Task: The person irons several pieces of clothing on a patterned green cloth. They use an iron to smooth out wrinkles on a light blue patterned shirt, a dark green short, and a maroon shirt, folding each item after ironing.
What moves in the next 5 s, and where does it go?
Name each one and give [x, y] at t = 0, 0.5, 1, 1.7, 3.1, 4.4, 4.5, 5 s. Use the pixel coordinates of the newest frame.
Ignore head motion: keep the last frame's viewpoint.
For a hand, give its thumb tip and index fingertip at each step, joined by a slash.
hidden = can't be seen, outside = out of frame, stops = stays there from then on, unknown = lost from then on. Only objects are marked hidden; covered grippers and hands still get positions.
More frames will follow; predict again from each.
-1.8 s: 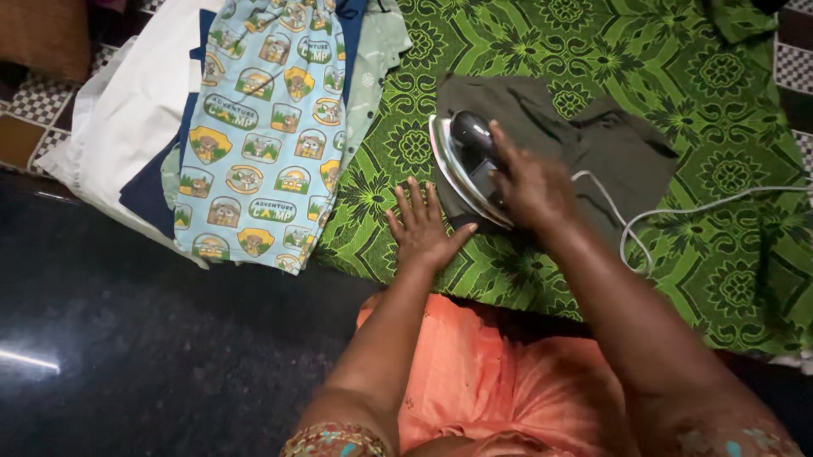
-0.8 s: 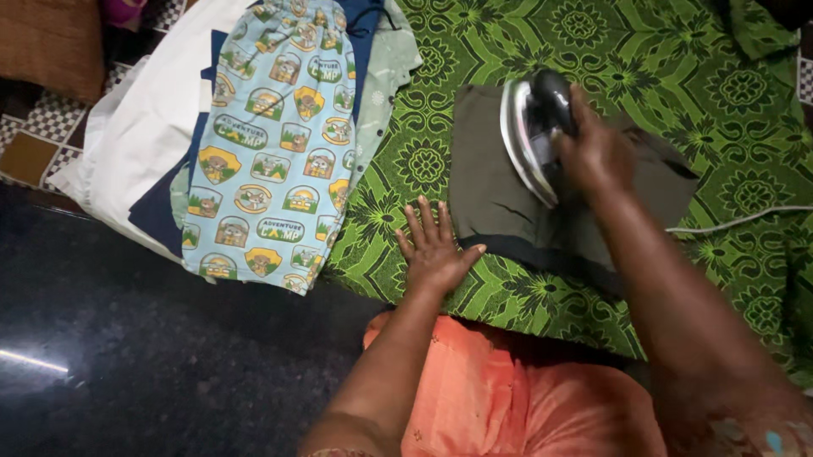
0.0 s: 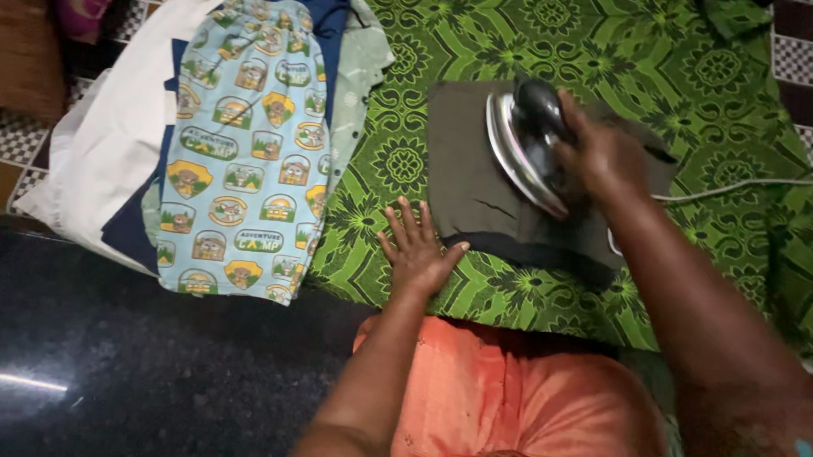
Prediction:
black and silver iron: [533, 143] [552, 152] [634, 118] [612, 193] [593, 235] [736, 284] stops
dark olive green shorts: [540, 184] [540, 184] [540, 184] [540, 184] [540, 184] [538, 200] [539, 215] [576, 423]
left hand: [468, 244]/[420, 202] [463, 248]/[415, 203] [462, 246]/[413, 201] [457, 248]/[410, 202] [462, 252]/[415, 205] [457, 237]/[434, 229] [460, 236]/[438, 227] [578, 388]/[558, 326]
right hand: [551, 152]/[563, 94] [580, 162]/[596, 108] [651, 113]/[696, 62] [640, 211]/[672, 162] [628, 255]/[660, 203] [590, 270]/[606, 276] [603, 281]/[620, 280] [681, 442]/[706, 404]

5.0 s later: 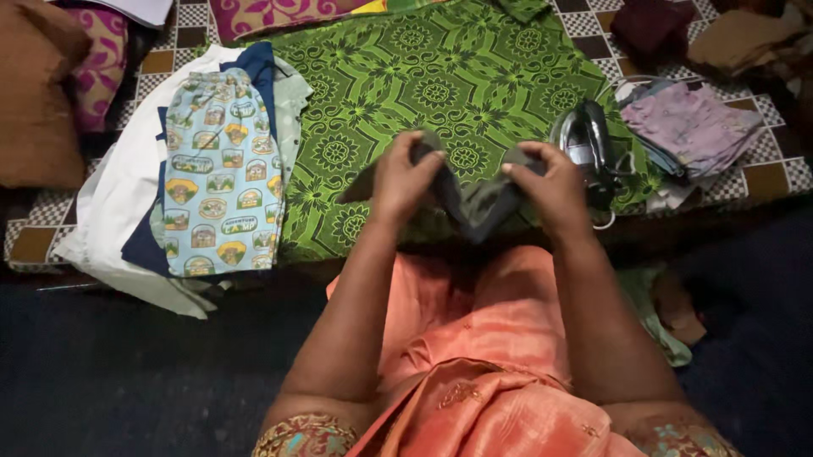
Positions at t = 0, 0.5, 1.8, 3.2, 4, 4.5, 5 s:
black and silver iron: [584, 150] [584, 150] [584, 150] [581, 152] [447, 128] [420, 133] [462, 114]
dark olive green shorts: [460, 197] [490, 241] [433, 204] [449, 141] stops
left hand: [439, 156]/[423, 137] [497, 214]/[499, 180] [430, 150]/[462, 80] [412, 171]/[391, 140] [409, 168]/[390, 143] [406, 171]/[391, 148] [405, 172]/[391, 150]
right hand: [506, 168]/[515, 149] [524, 201]/[513, 188] [483, 220]/[482, 194] [582, 139]/[614, 101] [459, 124]/[459, 85] [435, 122]/[420, 93] [473, 104]/[473, 83]

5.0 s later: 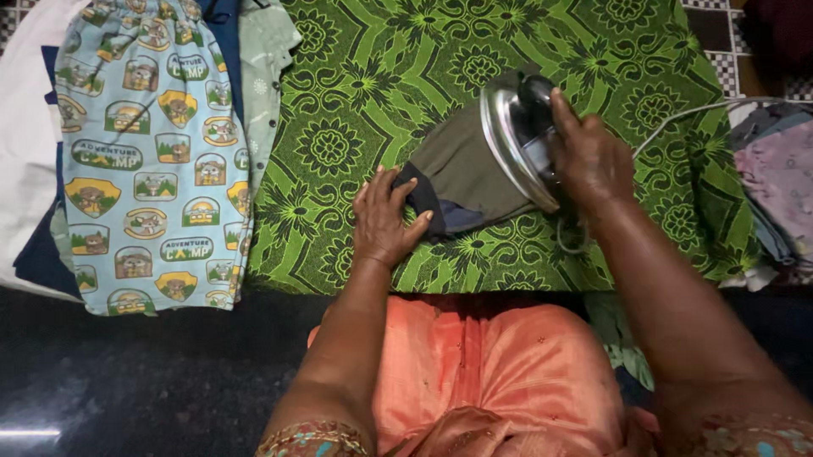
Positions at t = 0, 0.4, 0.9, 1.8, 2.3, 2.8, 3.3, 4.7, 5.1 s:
black and silver iron: [523, 140] [584, 144] [574, 143] [607, 127] [655, 193] [665, 214] [682, 225] [649, 212] [641, 217]
dark olive green shorts: [480, 159] [480, 159] [480, 159] [480, 159] [480, 159] [495, 163] [507, 169] [488, 184] [464, 179]
left hand: [428, 217]/[412, 181] [427, 218]/[412, 181] [425, 218]/[410, 182] [421, 219]/[407, 182] [422, 228]/[408, 179] [419, 240]/[437, 195] [442, 220]/[453, 192] [412, 217]/[388, 176] [421, 231]/[397, 181]
right hand: [549, 146]/[556, 107] [607, 144]/[622, 97] [601, 161]/[606, 112] [628, 131]/[642, 81] [661, 194]/[687, 152] [664, 205]/[681, 168] [664, 209]/[680, 172] [650, 210]/[669, 168] [644, 213]/[678, 163]

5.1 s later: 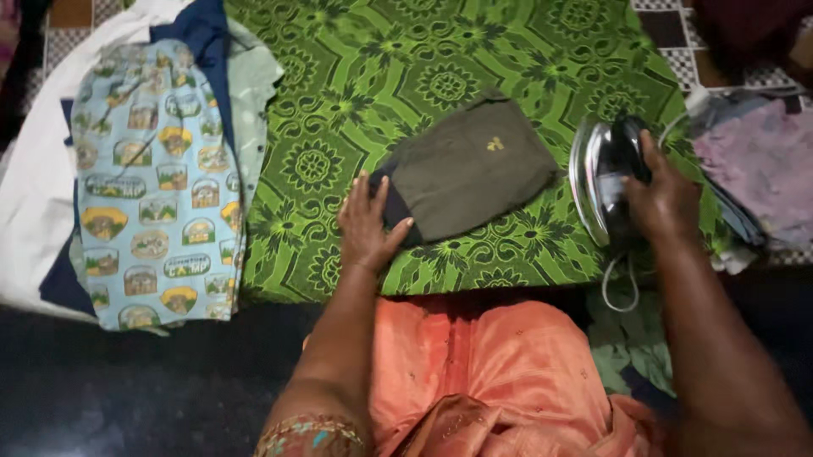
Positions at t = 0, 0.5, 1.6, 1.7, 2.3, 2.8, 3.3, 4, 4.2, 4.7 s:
black and silver iron: [612, 182] [533, 190] [462, 149] [478, 148] [478, 132] [562, 151] [475, 149] [525, 103] [519, 128] [432, 169]
right hand: [620, 181]/[645, 129] [545, 201]/[560, 144] [478, 145]/[463, 102] [494, 145]/[479, 102] [498, 126]/[485, 84] [575, 150]/[583, 101] [508, 151]/[476, 111] [541, 93]/[537, 43] [535, 131]/[530, 82] [448, 184]/[433, 135]

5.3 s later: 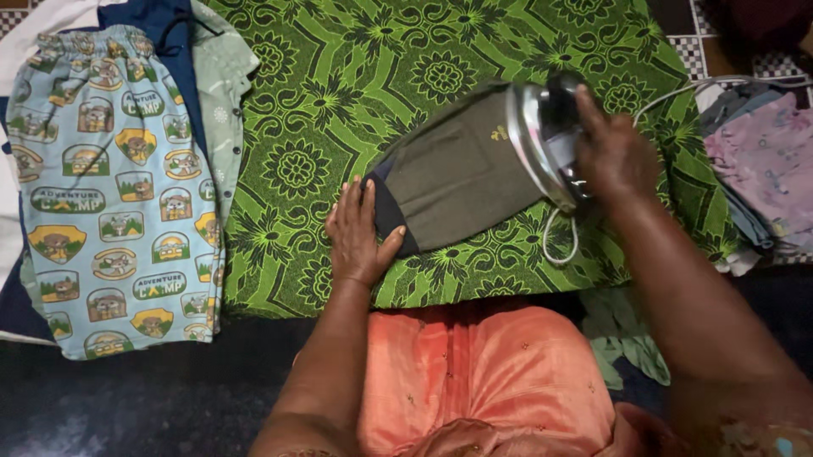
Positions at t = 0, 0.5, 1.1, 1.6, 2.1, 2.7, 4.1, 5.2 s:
black and silver iron: [549, 140] [592, 151] [628, 154] stops
dark olive green shorts: [457, 171] [457, 171] [481, 175] [481, 225] [159, 338] [175, 175] stops
left hand: [401, 230]/[367, 180] [403, 231]/[369, 182] [422, 205]/[395, 195] [432, 242]/[428, 222] [85, 385]/[94, 361] [364, 194]/[338, 162] [441, 199]/[408, 167] [445, 201]/[418, 167]
right hand: [576, 137]/[577, 91] [597, 166]/[610, 131] [514, 258]/[528, 225] [520, 251]/[530, 227] [518, 261]/[533, 228] [537, 293]/[547, 255] outside outside

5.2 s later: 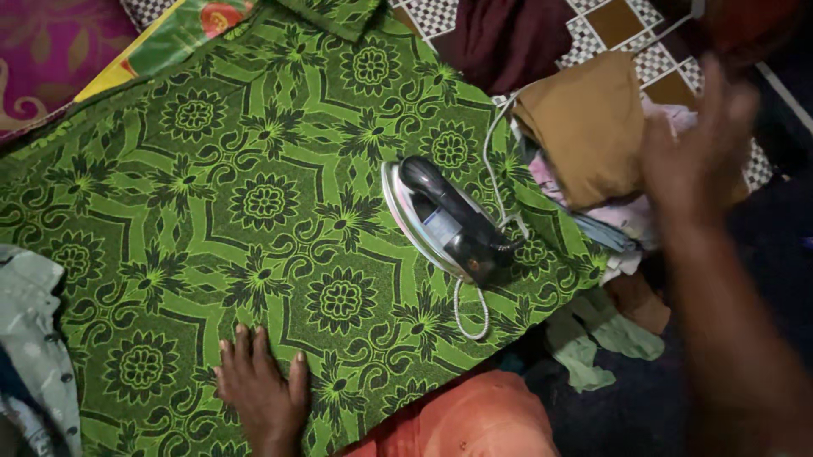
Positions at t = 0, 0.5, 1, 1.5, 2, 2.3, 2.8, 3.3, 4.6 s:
maroon garment: [511, 38] [530, 34] [589, 94] [684, 192] [579, 418] outside outside outside outside
left hand: [298, 355]/[257, 329] [301, 358]/[263, 333] [299, 355]/[261, 330] [302, 346]/[267, 321] outside/[431, 420] outside outside outside outside
right hand: [643, 131]/[688, 83] [485, 56]/[503, 18] unknown

